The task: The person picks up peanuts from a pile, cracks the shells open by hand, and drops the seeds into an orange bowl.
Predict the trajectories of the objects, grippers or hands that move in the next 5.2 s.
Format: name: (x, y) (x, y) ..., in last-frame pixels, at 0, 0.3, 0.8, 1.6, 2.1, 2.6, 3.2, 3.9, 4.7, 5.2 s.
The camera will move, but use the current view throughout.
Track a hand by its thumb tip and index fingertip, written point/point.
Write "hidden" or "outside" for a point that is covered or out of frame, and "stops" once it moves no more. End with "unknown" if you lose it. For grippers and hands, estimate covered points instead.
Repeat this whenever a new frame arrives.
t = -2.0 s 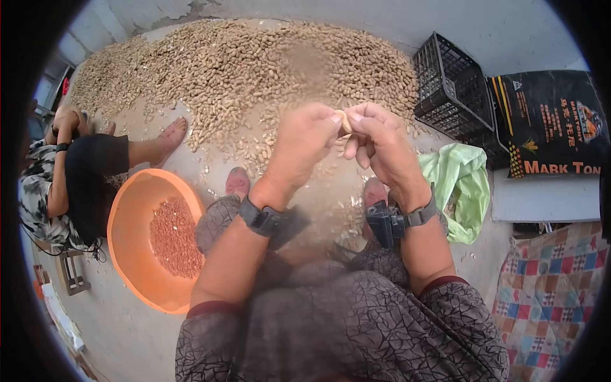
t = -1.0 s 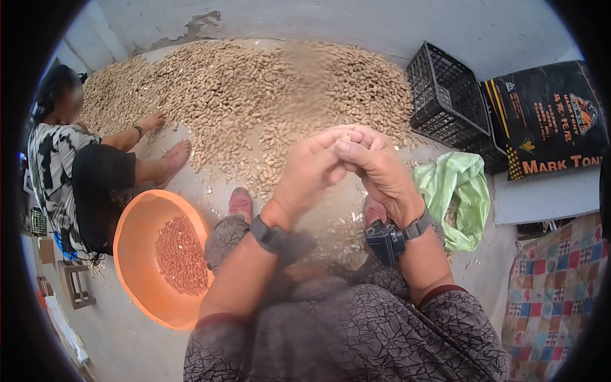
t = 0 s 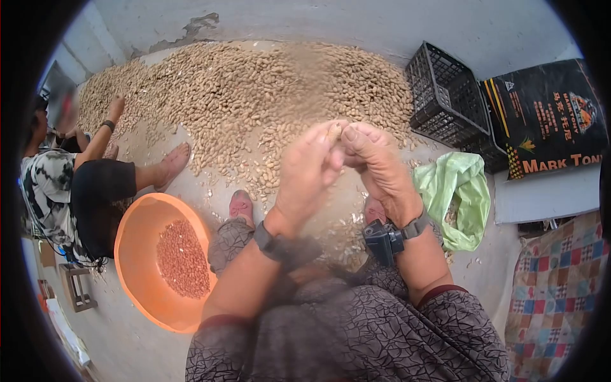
peanut pod: (342, 131) (332, 134) (335, 135) (324, 136) (328, 148) (331, 140) (334, 167) hidden hidden hidden
left hand: (329, 138)/(346, 128) (327, 136)/(343, 124) (330, 139)/(343, 136) (315, 137)/(329, 148) (312, 129)/(325, 144) (324, 138)/(334, 150) (330, 167)/(336, 176) (271, 148)/(286, 156) (240, 148)/(249, 155) (240, 148)/(248, 156)
right hand: (350, 127)/(336, 144) (341, 134)/(336, 144) (339, 135)/(337, 144) (329, 145)/(328, 146) (327, 159)/(332, 155) (338, 146)/(339, 142) (338, 170)/(336, 167) (338, 199)/(344, 203) (328, 197)/(331, 198) (321, 187)/(325, 184)

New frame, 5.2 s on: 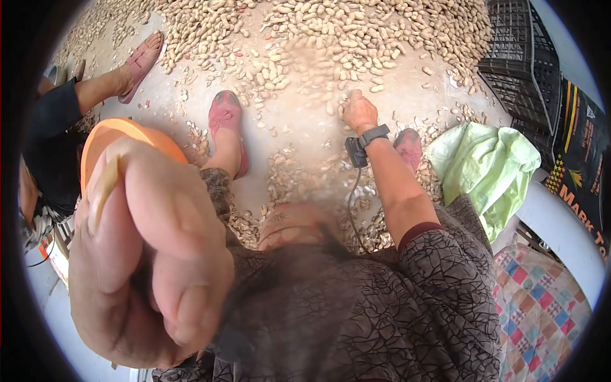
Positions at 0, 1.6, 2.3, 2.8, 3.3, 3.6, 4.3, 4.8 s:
peanut pod: hidden hidden (337, 94) (523, 111) hidden hidden (581, 283) hidden
peanut pod: hidden hidden (345, 104) (516, 204) hidden hidden hidden hidden
left hand: (108, 168)/(143, 218) (131, 201)/(174, 257) (59, 220)/(121, 252) (170, 69)/(305, 98) unknown
right hand: (346, 103)/(352, 100) (334, 108)/(334, 113) (343, 89)/(336, 93) unknown

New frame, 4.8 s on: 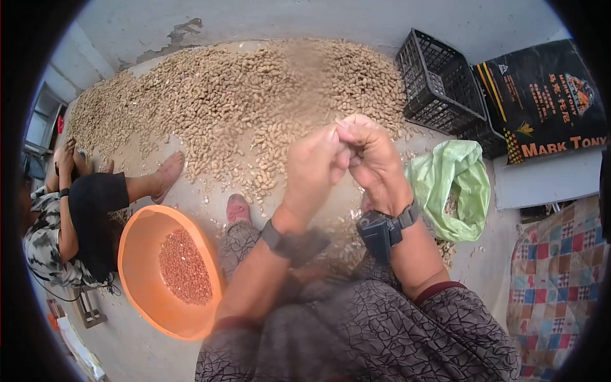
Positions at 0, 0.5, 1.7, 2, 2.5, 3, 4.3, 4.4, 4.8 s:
peanut pod: (338, 126) (329, 131) (309, 126) (304, 125) (316, 134) (328, 151) hidden hidden hidden
left hand: (332, 130)/(346, 151) (326, 133)/(348, 125) (304, 123)/(322, 117) (296, 124)/(308, 131) (303, 122)/(317, 137) (325, 144)/(335, 148) (317, 135)/(328, 143) (317, 134)/(329, 144) (318, 139)/(332, 145)
right hand: (342, 121)/(337, 141) (332, 132)/(331, 142) (320, 125)/(320, 137) (312, 129)/(311, 135) (314, 151)/(321, 145) (336, 143)/(336, 139) (331, 149)/(330, 138) (330, 145)/(329, 137) (333, 147)/(331, 143)

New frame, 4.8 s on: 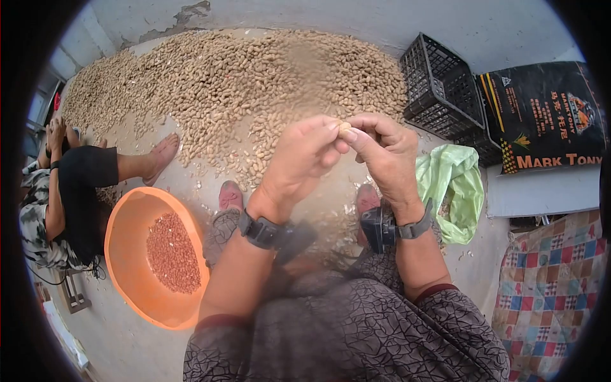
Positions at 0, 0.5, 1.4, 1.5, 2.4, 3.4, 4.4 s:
left hand: (335, 123)/(348, 130) (337, 126)/(360, 127) (336, 110)/(359, 143) (334, 111)/(358, 143) (338, 112)/(370, 135) (330, 118)/(343, 141) (228, 128)/(255, 129)
right hand: (351, 132)/(348, 128) (347, 132)/(339, 126) (351, 124)/(354, 133) (349, 124)/(353, 132) (348, 124)/(350, 130) (338, 127)/(334, 126) (327, 197)/(328, 198)

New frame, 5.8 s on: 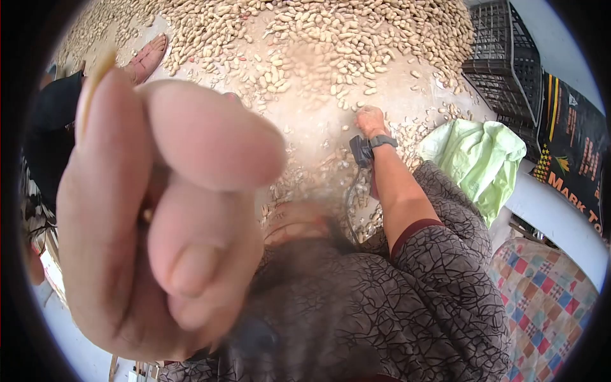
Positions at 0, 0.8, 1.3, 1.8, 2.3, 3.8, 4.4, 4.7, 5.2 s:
handful of red peanut seeds: (147, 212) (103, 200) (141, 147) (192, 152) hidden hidden hidden hidden hidden
peanut pod: hidden hidden hidden (369, 70) (525, 124) (590, 188) (571, 135) (575, 160) (552, 140)
left hand: (93, 108)/(177, 147) (80, 95)/(123, 84) (111, 80)/(188, 74) (140, 3)/outside (521, 157)/(515, 93) (579, 190)/(570, 181) (558, 69)/(560, 117) (577, 106)/(568, 135) (550, 105)/(547, 133)
right hand: (356, 117)/(359, 117) (382, 119)/(381, 121) (367, 140)/(370, 136) (365, 74)/(363, 78) (547, 158)/(520, 100) (597, 208)/(570, 235) (585, 165)/(570, 177) (591, 172)/(577, 169) (563, 161)/(561, 139)

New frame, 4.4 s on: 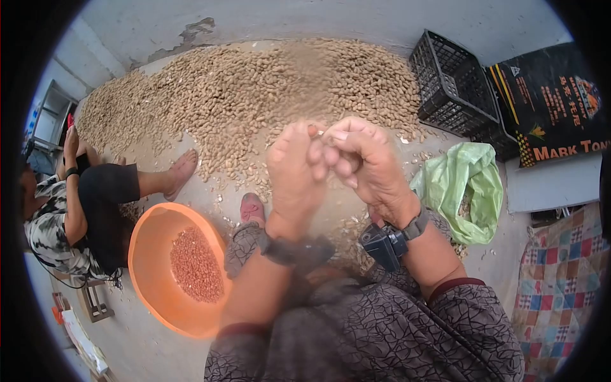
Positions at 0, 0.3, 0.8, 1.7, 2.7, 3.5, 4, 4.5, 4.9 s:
peanut pod: (318, 132) (330, 135) (326, 137) hidden hidden hidden hidden hidden hidden
peanut pod: hidden hidden hidden (361, 164) (336, 136) (334, 133) (333, 140) (341, 147) (337, 141)
left hand: (299, 123)/(317, 130) (305, 126)/(321, 132) (316, 129)/(328, 136) (330, 147)/(341, 149) (320, 141)/(331, 132) (328, 139)/(342, 126) (325, 140)/(347, 146) (336, 147)/(356, 140) (321, 135)/(352, 151)
right hand: (340, 130)/(334, 141) (350, 127)/(344, 134) (337, 138)/(330, 134) (357, 112)/(335, 150) (344, 142)/(343, 130) (342, 142)/(344, 135) (335, 144)/(330, 137) (337, 150)/(324, 150) (334, 141)/(325, 145)

